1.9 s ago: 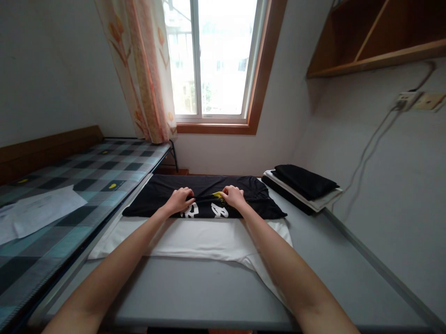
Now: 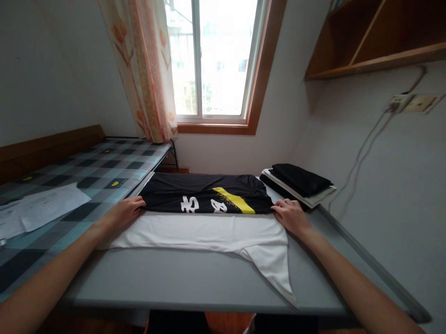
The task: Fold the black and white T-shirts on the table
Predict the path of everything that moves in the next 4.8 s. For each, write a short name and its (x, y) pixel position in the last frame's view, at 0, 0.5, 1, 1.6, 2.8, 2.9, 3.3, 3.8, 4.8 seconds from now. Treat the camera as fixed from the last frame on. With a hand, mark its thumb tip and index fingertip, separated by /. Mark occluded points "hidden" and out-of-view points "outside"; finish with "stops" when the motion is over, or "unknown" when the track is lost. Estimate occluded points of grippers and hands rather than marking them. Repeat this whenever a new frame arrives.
black T-shirt with yellow and white print: (205, 194) (205, 205) (209, 211) (206, 212) (199, 215) (199, 215) (204, 211) (203, 211) (207, 212)
plain white T-shirt: (203, 231) (204, 253) (204, 259) stops
left hand: (141, 211)/(145, 212) (126, 228)/(127, 230) (166, 215)/(167, 213) (186, 198)/(184, 190) (185, 198)/(184, 190) (185, 198)/(184, 190) (185, 198)/(183, 190) (183, 198)/(182, 190) (220, 184)/(223, 180)
right hand: (277, 212)/(272, 211) (287, 230)/(282, 232) (271, 218)/(270, 220) (266, 210)/(267, 211) (234, 171)/(235, 162) (236, 165)/(236, 158) (241, 205)/(235, 201) (248, 192)/(248, 185) (247, 196)/(244, 194)

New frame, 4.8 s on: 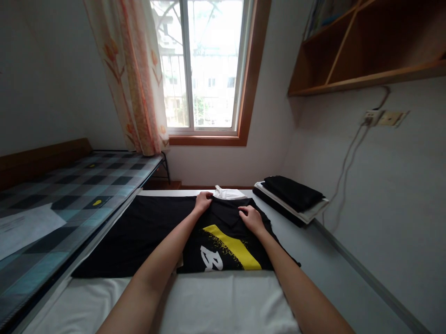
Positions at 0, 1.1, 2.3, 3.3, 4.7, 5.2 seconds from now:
black T-shirt with yellow and white print: (198, 232) (197, 232) (193, 244) (194, 243) (194, 241) (191, 233)
left hand: (211, 200)/(214, 195) (140, 201)/(144, 200) (96, 254)/(105, 250) (152, 233)/(153, 219) (122, 232)/(117, 233) (124, 218)/(120, 216)
right hand: (240, 212)/(237, 209) (249, 203)/(247, 203) (272, 238)/(265, 237) (213, 233)/(215, 217) unknown

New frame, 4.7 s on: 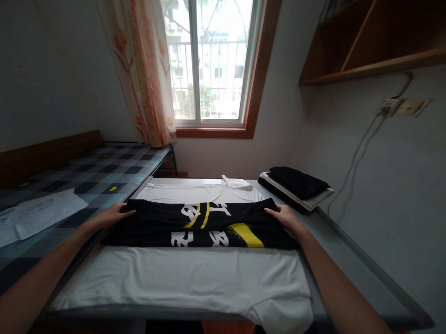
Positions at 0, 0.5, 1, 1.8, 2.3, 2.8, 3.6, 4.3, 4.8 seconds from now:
black T-shirt with yellow and white print: (202, 224) (200, 216) (206, 215) (222, 216) (226, 214) (211, 217) (204, 215) stops
left hand: (140, 211)/(135, 213) (140, 200)/(136, 199) (161, 187)/(158, 184) (212, 208)/(210, 200) (215, 212)/(214, 208) (212, 212)/(213, 209) (183, 197)/(178, 194) (191, 201)/(185, 194) (163, 232)/(173, 231)

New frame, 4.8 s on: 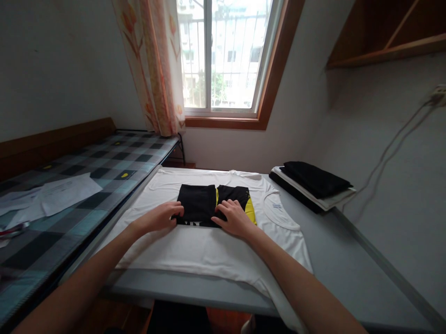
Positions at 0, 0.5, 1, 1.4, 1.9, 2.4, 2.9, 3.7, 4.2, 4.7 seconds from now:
black T-shirt with yellow and white print: (212, 206) (215, 208) (215, 204) (215, 205) (215, 207) (230, 204) (217, 204) (211, 207) stops
left hand: (171, 220)/(180, 220) (191, 223)/(197, 220) (221, 225)/(223, 219) (222, 226)/(224, 223) (200, 194)/(201, 198) (205, 200)/(208, 198) (201, 187)/(207, 186) (204, 208)/(206, 198) (206, 209)/(207, 194) (200, 224)/(212, 206)
right hand: (212, 219)/(216, 214) (240, 190)/(237, 190) (233, 202)/(233, 192) (245, 195)/(251, 203) (238, 199)/(237, 197) (254, 195)/(254, 187) (241, 177)/(234, 176) (217, 212)/(216, 197) (205, 200)/(206, 190) (217, 193)/(213, 191)

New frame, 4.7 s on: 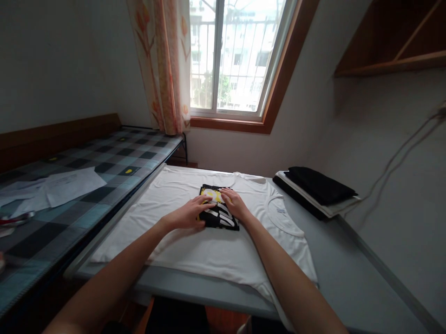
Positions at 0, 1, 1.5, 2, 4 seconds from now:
left hand: (204, 223)/(216, 206) (221, 205)/(223, 192) (216, 200)/(216, 191) unknown
right hand: (221, 194)/(218, 191) (220, 196)/(221, 190) (229, 193)/(232, 195) (226, 192)/(231, 185) unknown

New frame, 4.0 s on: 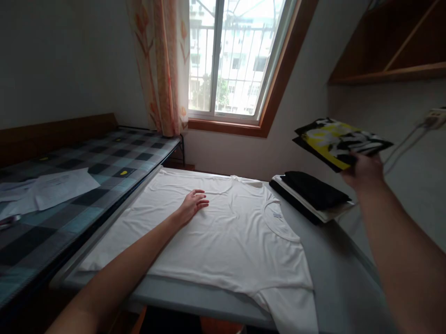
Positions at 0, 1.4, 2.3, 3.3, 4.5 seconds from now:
plain white T-shirt: (210, 227) (211, 221) (219, 194) (212, 207) (217, 203)
left hand: (206, 196)/(203, 192) (182, 219)/(180, 204) (198, 186)/(195, 177) (182, 203)/(181, 192) (192, 199)/(189, 191)

